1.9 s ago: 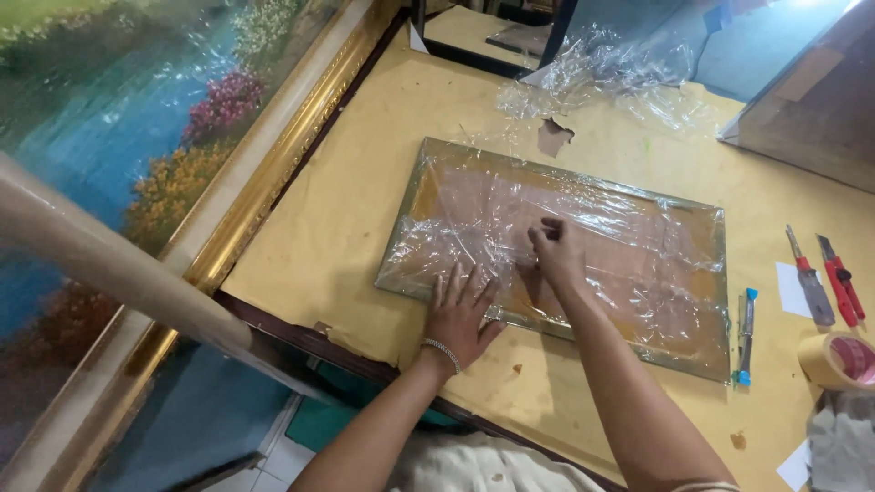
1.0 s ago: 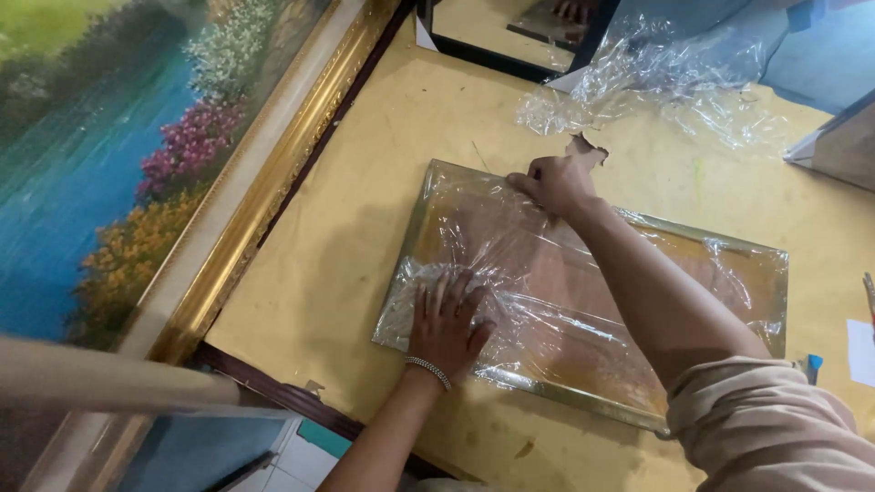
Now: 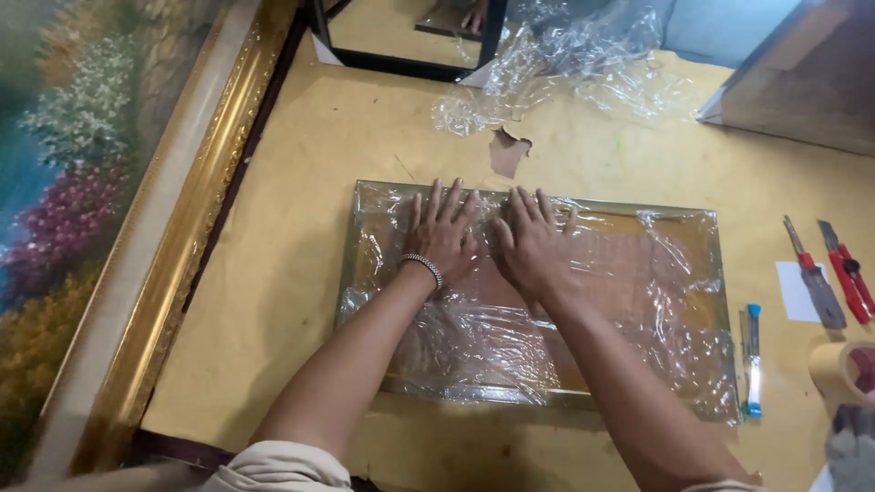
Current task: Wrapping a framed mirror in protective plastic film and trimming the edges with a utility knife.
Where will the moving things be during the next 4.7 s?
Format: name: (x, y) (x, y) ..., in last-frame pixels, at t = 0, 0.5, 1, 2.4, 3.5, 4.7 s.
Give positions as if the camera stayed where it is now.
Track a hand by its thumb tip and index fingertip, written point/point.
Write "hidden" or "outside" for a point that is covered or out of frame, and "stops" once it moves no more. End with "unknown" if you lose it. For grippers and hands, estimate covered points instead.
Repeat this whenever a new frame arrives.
metal stapler with blue tips: (752, 361) (749, 344) (684, 294) hidden (464, 427) (489, 427)
left hand: (467, 234)/(475, 192) (489, 239)/(486, 199) (468, 242)/(464, 202) (473, 251)/(460, 195) (416, 417)/(411, 380) (429, 394)/(420, 411)
right hand: (497, 222)/(514, 194) (738, 335)/(758, 325) (676, 247)/(671, 241) (479, 220)/(463, 191) (468, 419)/(463, 404) (445, 425)/(465, 367)

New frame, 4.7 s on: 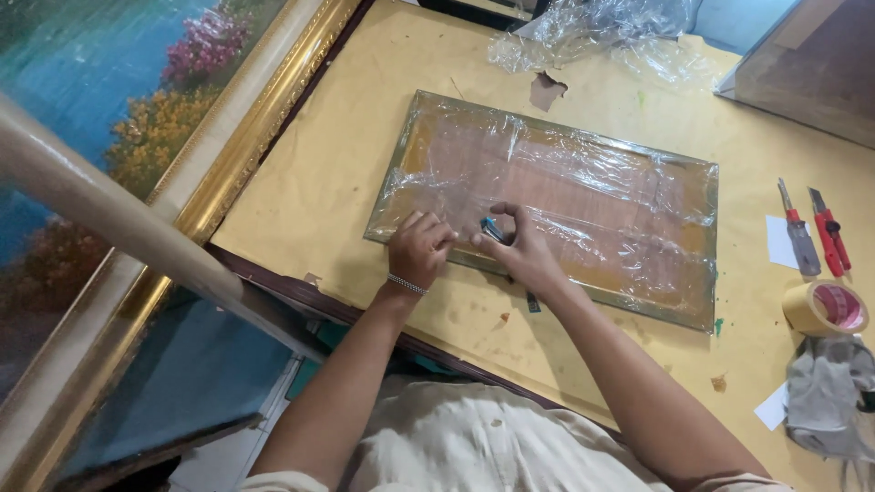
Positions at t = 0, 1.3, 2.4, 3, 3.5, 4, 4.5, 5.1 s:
metal stapler with blue tips: (505, 246) (476, 280) hidden hidden (529, 280) (511, 250) (516, 255) (522, 260)
left hand: (457, 234)/(449, 243) (459, 275)/(464, 254) (464, 297)/(471, 268) (466, 300)/(473, 262) (465, 300)/(472, 266) (464, 297)/(471, 269) (464, 299)/(472, 260) (476, 300)/(482, 264)
right hand: (469, 247)/(491, 216) (487, 277)/(476, 269) (492, 279)/(472, 262) (494, 288)/(473, 257) (524, 245)/(512, 251) (504, 259)/(501, 244) (494, 284)/(475, 263) (514, 266)/(508, 241)

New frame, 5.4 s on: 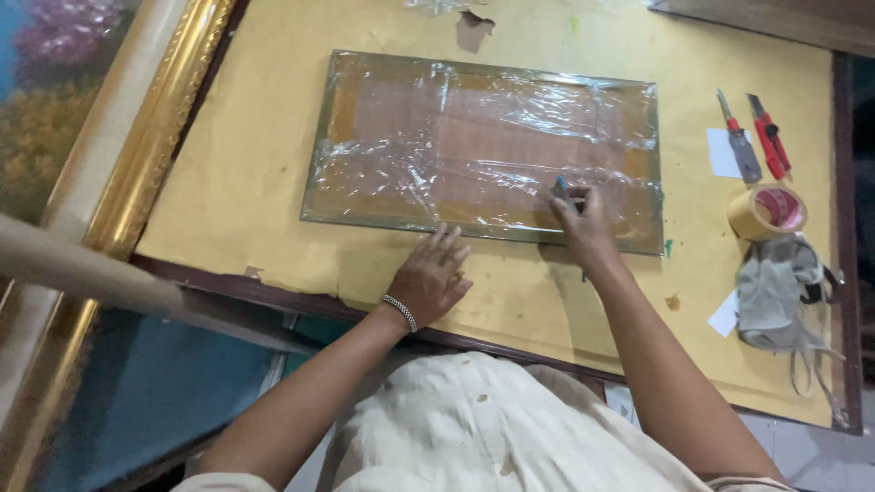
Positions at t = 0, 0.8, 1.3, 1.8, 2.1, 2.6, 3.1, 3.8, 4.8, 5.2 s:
metal stapler with blue tips: (565, 197) (685, 249) stops
loose clear plastic film sheet: (425, 21) (425, 21) (425, 21) (425, 21) outside outside hidden hidden hidden outside
left hand: (468, 277)/(462, 243) (417, 126)/(427, 101) (430, 114)/(421, 63) (471, 96)/(465, 54) (472, 84)/(462, 43) (458, 24)/(442, 28) outside (321, 60)/(317, 80) outside (297, 62)/(306, 95)
right hand: (555, 199)/(567, 195) (491, 164)/(513, 129) (423, 91)/(439, 56) (456, 20)/(466, 1) outside (470, 67)/(461, 59) (586, 3)/(598, 21) (655, 110)/(646, 129) outside/(862, 26) (658, 211)/(668, 215)

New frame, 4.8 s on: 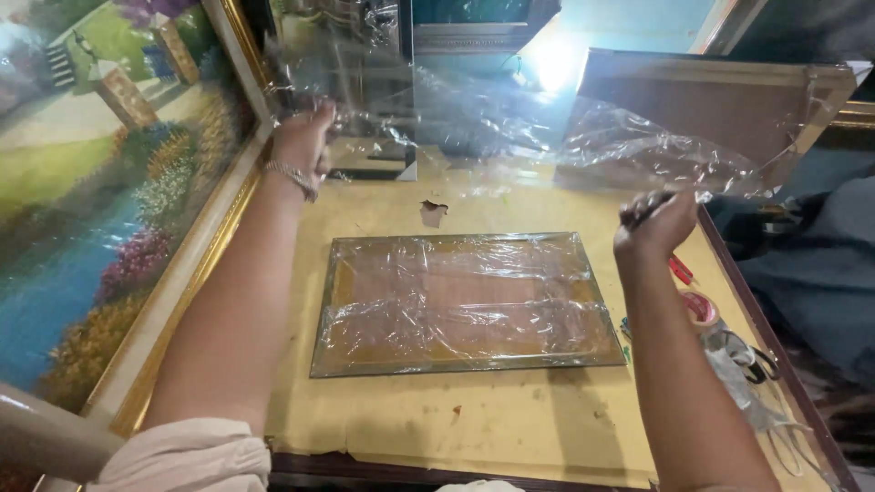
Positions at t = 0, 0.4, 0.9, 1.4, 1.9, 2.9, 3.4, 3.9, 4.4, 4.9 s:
loose clear plastic film sheet: (506, 130) (446, 246) (452, 269) (437, 269) (447, 251) (458, 230) (453, 282) (449, 292) (448, 289) (446, 229)
left hand: (329, 99)/(329, 124) (313, 254)/(318, 274) (324, 288)/(325, 304) (324, 259)/(315, 274) (315, 219)/(322, 236) (285, 225)/(294, 248) (309, 312)/(308, 326) (297, 307)/(298, 323) (310, 334)/(302, 324) (254, 190)/(266, 196)
right hand: (680, 183)/(662, 199) (607, 321)/(616, 324) (475, 302)/(477, 282) (532, 244)/(552, 249) (573, 213)/(571, 225) (619, 253)/(612, 226) (574, 305)/(591, 303) (599, 279)/(603, 288) (581, 308)/(593, 322) (649, 186)/(630, 202)

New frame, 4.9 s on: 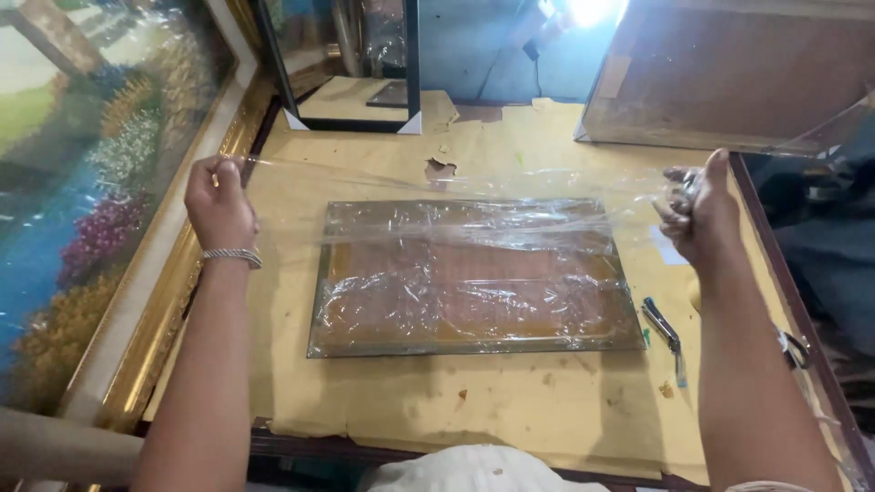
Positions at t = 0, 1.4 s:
loose clear plastic film sheet: (458, 205) (499, 116)
left hand: (224, 162)/(240, 170) (233, 63)/(245, 66)
right hand: (710, 161)/(679, 177) (787, 72)/(764, 109)

